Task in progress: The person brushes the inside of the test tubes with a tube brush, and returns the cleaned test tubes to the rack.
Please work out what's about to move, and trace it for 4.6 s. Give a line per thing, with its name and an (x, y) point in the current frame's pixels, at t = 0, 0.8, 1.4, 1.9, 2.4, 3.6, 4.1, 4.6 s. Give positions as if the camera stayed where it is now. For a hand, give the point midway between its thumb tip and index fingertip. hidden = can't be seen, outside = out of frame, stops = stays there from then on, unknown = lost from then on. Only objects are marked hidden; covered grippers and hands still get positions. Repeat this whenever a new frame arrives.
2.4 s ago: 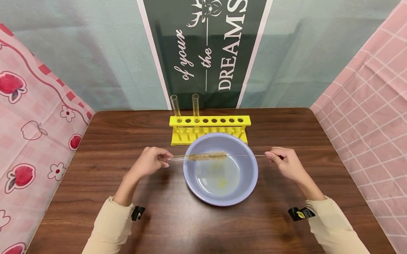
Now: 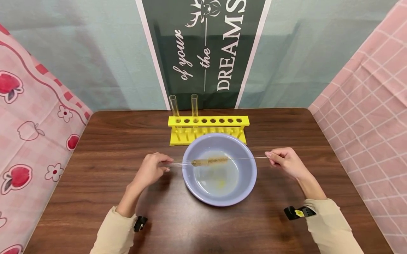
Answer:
clear glass test tube: (182, 164) (200, 160) (205, 161) (203, 158) (205, 156) (202, 156) (203, 155) (202, 158)
wire-handled tube brush: (231, 159) (207, 160) (208, 160) (210, 157) (208, 155) (209, 155) (210, 155) (209, 158)
left hand: (173, 166) (192, 163) (192, 164) (195, 160) (195, 157) (192, 156) (192, 155) (193, 162)
right hand: (275, 161) (241, 162) (244, 163) (250, 156) (248, 158) (249, 159) (253, 159) (252, 164)

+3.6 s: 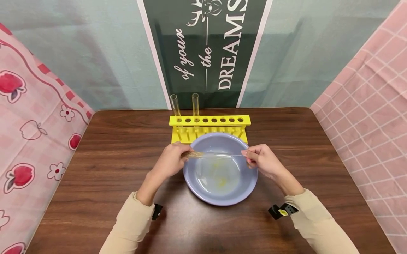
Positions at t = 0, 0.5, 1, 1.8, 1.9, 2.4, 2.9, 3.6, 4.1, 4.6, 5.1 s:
clear glass test tube: (203, 155) (204, 154) (203, 158) (202, 161) (203, 161) (202, 156) (204, 158) (204, 155) (202, 156) (197, 155) (193, 159)
left hand: (193, 156) (193, 154) (195, 161) (193, 167) (193, 166) (194, 160) (198, 162) (196, 162) (195, 162) (192, 158) (186, 166)
right hand: (250, 159) (254, 159) (253, 163) (254, 166) (253, 166) (250, 160) (252, 163) (253, 160) (255, 162) (261, 160) (260, 163)

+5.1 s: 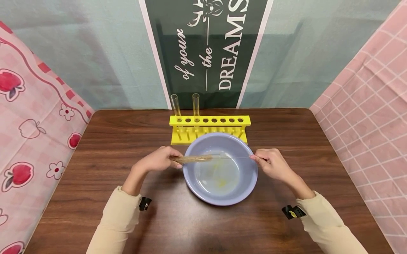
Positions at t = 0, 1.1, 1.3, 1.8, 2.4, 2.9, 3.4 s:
clear glass test tube: (193, 159) (182, 154) (181, 155) (166, 140) (190, 108) (208, 101) (214, 102)
wire-handled tube brush: (216, 158) (233, 154) (234, 154) (253, 151) (250, 156) (245, 162) (244, 164)
left hand: (186, 166) (171, 161) (170, 163) (162, 151) (187, 124) (216, 111) (221, 111)
right hand: (260, 163) (280, 159) (282, 159) (301, 159) (296, 164) (290, 170) (288, 171)

